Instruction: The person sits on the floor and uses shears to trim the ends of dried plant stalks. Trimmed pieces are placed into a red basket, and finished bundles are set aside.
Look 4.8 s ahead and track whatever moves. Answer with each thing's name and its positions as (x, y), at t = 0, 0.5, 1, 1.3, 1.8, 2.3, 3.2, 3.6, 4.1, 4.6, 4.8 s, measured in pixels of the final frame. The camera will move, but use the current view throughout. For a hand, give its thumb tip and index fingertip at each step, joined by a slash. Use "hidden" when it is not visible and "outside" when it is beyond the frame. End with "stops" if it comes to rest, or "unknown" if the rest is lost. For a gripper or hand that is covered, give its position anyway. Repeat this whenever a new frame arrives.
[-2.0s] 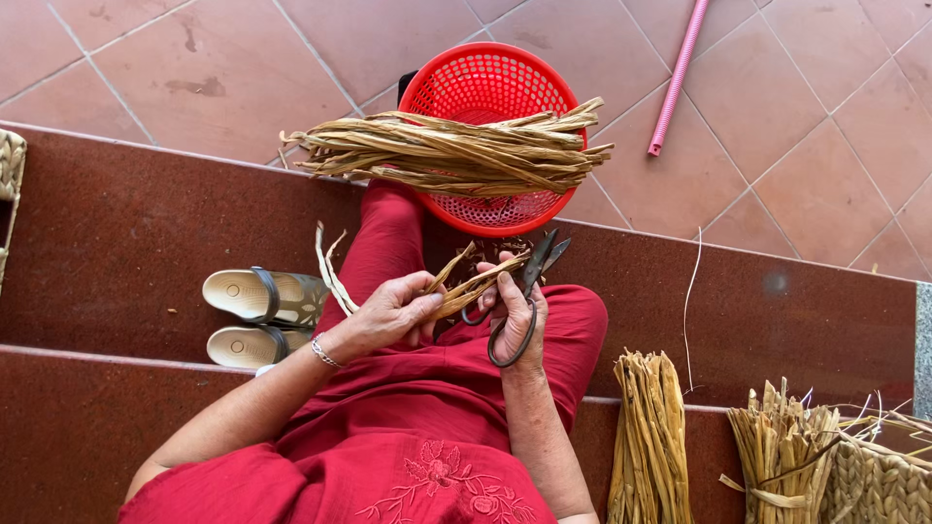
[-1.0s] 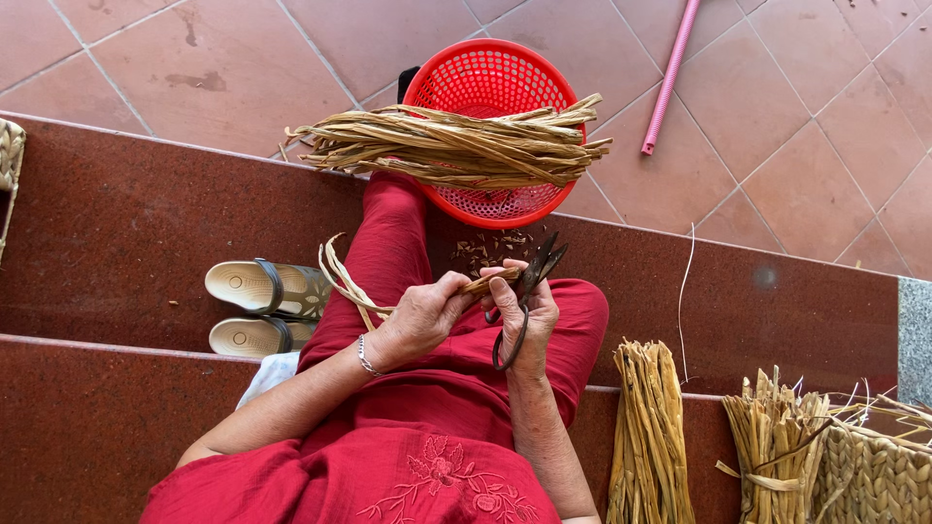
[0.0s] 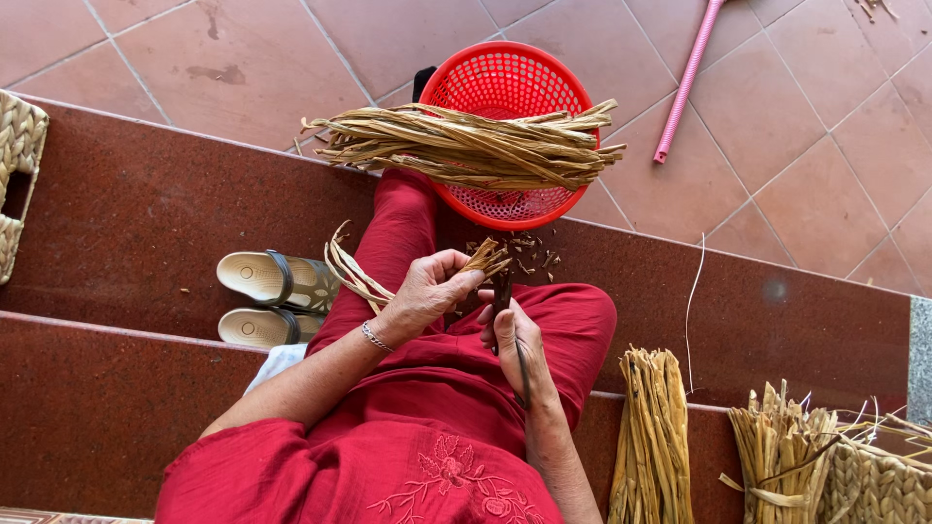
black metal shears: (507, 313) (507, 320) (510, 323) (503, 324) (503, 323) (501, 323) (497, 322) (513, 325) (495, 333) stops
left hand: (475, 274)/(479, 274) (476, 274)/(476, 282) (474, 280)/(475, 283) (473, 285)/(469, 294) (474, 288)/(467, 296) (474, 278)/(474, 283) (472, 285)/(463, 292) (476, 294)/(476, 288) (471, 287)/(468, 295) stops
right hand: (507, 312)/(482, 295) (509, 312)/(485, 306) (512, 313)/(487, 299) (497, 320)/(481, 317) (502, 320)/(484, 323) (507, 324)/(477, 313) (511, 320)/(477, 333) (526, 322)/(490, 306) (493, 338)/(478, 318) (497, 343)/(479, 347) (519, 337)/(479, 344)

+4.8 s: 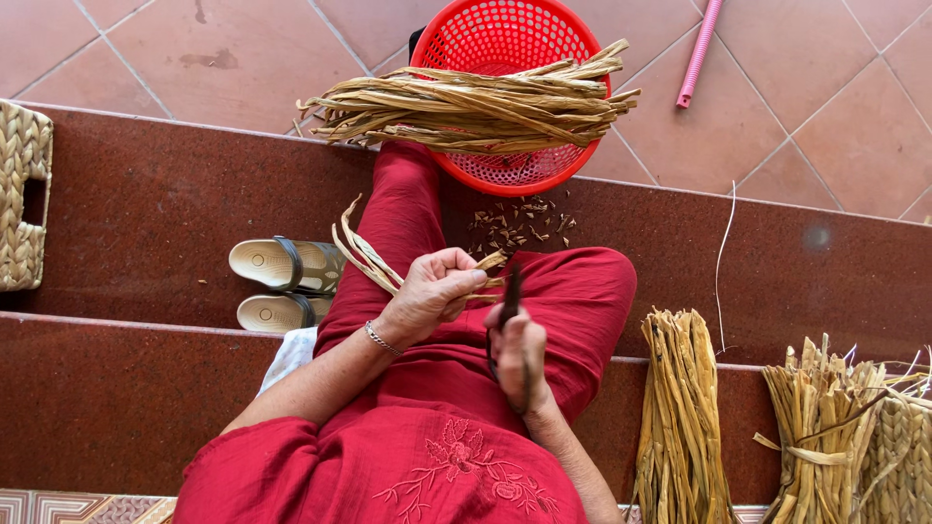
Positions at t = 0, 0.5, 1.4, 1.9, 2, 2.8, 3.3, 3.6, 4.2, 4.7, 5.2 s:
black metal shears: (510, 317) (512, 321) (535, 313) (524, 306) (521, 303) (572, 279) (544, 269) (511, 288) (498, 292) (497, 290) (525, 278)
small handful of dried stalks: (417, 287) (419, 291) (422, 277) (444, 195) (444, 186) (437, 211) (410, 262) (400, 256) stops
left hand: (477, 272)/(469, 276) (478, 281)/(477, 273) (478, 295)/(481, 250) (524, 170)/(521, 167) (529, 168)/(527, 163) (495, 218)/(491, 209) (486, 282)/(488, 265) (480, 244)/(480, 248) (481, 248)/(481, 253) (485, 253)/(484, 258) (479, 246)/(478, 251)
right hand: (530, 315)/(491, 323) (510, 327)/(495, 312) (564, 300)/(513, 305) (549, 291)/(507, 286) (541, 288)/(501, 288) (554, 263)/(560, 246) (502, 269)/(520, 241) (505, 281)/(488, 260) (492, 287)/(486, 266) (495, 288)/(486, 271) (557, 263)/(505, 268)

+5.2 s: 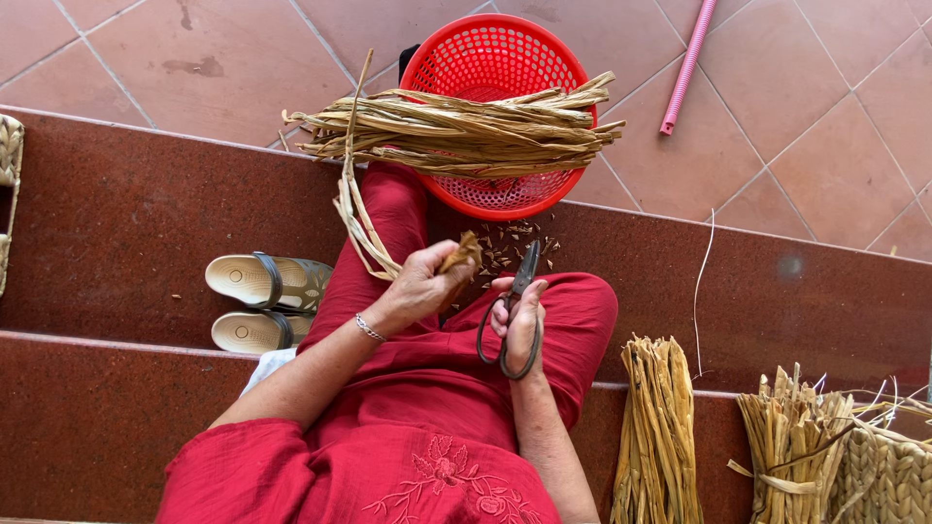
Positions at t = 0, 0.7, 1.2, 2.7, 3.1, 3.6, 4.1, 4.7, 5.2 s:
black metal shears: (515, 298) (514, 300) (548, 291) (482, 313) (480, 313) (482, 313) (509, 300) (527, 310) (541, 314)
small handful of dried stalks: (393, 271) (428, 172) (428, 187) (383, 270) (383, 270) (386, 272) (366, 254) (375, 225) (401, 228)
left hand: (472, 266)/(471, 270) (548, 162)/(550, 151) (519, 200)/(510, 195) (470, 267)/(468, 269) (470, 267)/(468, 273) (470, 276)/(469, 282) (457, 252)/(460, 254) (455, 253)/(462, 227) (483, 254)/(490, 234)
right hand: (547, 284)/(495, 287) (518, 283)/(493, 285) (542, 276)/(524, 268) (477, 308)/(473, 284) (480, 307)/(466, 301) (482, 309)/(470, 301) (502, 286)/(482, 286) (503, 296)/(523, 269) (514, 294)/(540, 260)

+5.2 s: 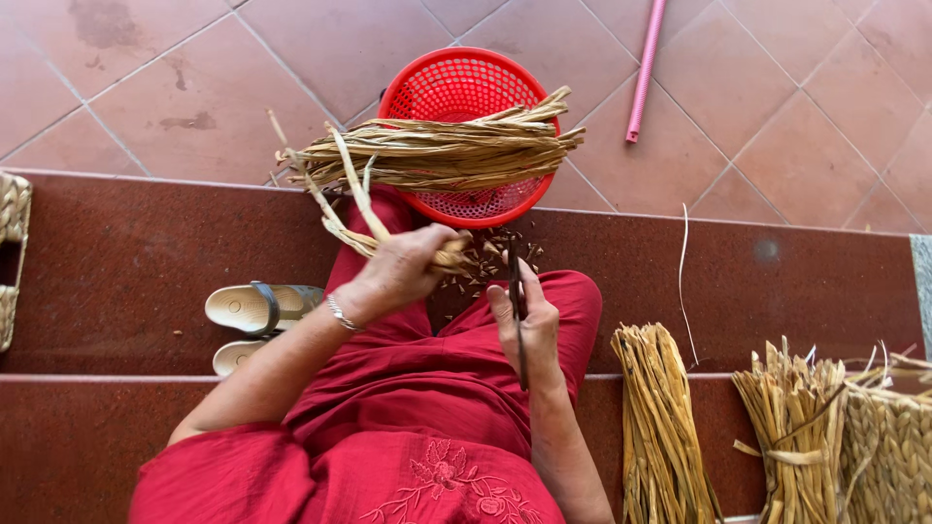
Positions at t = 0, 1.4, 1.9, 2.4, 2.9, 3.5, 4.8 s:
black metal shears: (515, 298) (501, 304) (581, 437) (545, 432) (549, 442) stops
small handful of dried stalks: (377, 242) (743, 468) (661, 450) hidden hidden hidden hidden
single dried stalk: hidden hidden hidden hidden hidden (665, 483) (542, 377)
left hand: (457, 255)/(460, 236) (748, 351)/(726, 355) (639, 339)/(630, 345) (599, 318)/(591, 319) (594, 324)/(591, 325) (590, 346)/(598, 321) (565, 331)/(570, 344)
right hand: (491, 288)/(511, 253) (491, 289)/(473, 282) (564, 420)/(590, 415) (528, 449)/(558, 423) (631, 455)/(642, 454) outside (568, 424)/(653, 388)

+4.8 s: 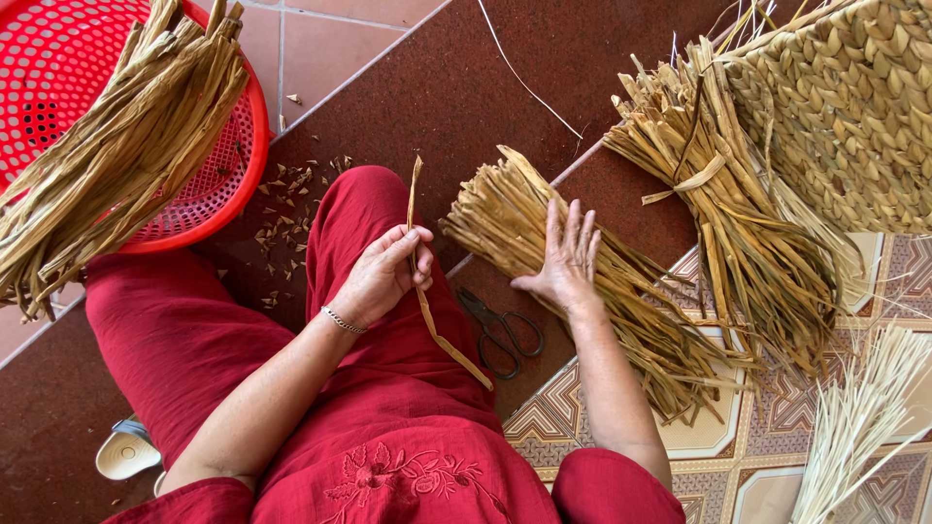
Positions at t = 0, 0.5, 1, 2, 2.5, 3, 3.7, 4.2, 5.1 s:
large bundle of dried stalks: (582, 274) (593, 271) (588, 245) (443, 310) (449, 315) (442, 326) (415, 321) (391, 293) (344, 217)
single dried stalk: (422, 294) (302, 261) (334, 273) (406, 247) (420, 237) (423, 284) (396, 276) (382, 249) hidden
left hand: (411, 231)/(428, 238) (203, 229)/(228, 220) (283, 279)/(296, 266) (368, 359)/(368, 337) (393, 365)/(403, 342) (413, 310)/(408, 288) (397, 286)/(393, 267) (390, 268)/(384, 259) (404, 240)/(394, 228)
right hand: (510, 288)/(561, 199) (542, 260)/(571, 201) (560, 232)/(572, 196) (396, 340)/(415, 243) (417, 237)/(458, 190) (414, 273)/(411, 250) (397, 272)/(376, 272) (390, 255)/(377, 251) (420, 200)/(421, 214)

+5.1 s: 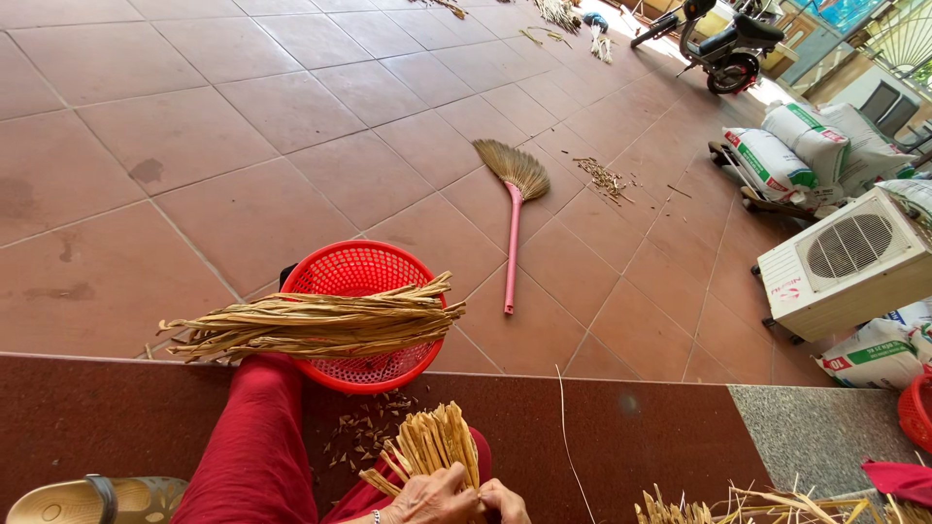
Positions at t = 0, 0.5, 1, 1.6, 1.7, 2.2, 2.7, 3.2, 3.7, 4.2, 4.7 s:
large bundle of dried stalks: (440, 463) (433, 471) outside outside outside outside outside outside outside outside outside
single dried stalk: hidden hidden (483, 509) outside (466, 520) (461, 518) (479, 519) outside outside outside outside
left hand: (470, 508)/(466, 495) (472, 514)/(462, 507) (479, 522)/(464, 522) outside outside outside (387, 522)/(389, 523) (363, 487)/(364, 490) (364, 477)/(362, 479) (364, 484)/(362, 478) (370, 469)/(369, 469)
right hand: (488, 490)/(482, 501) (481, 508)/(481, 495) (500, 501)/(498, 496) (491, 479)/(493, 484) (489, 476)/(491, 481) (498, 507)/(525, 477) outside outside outside outside outside

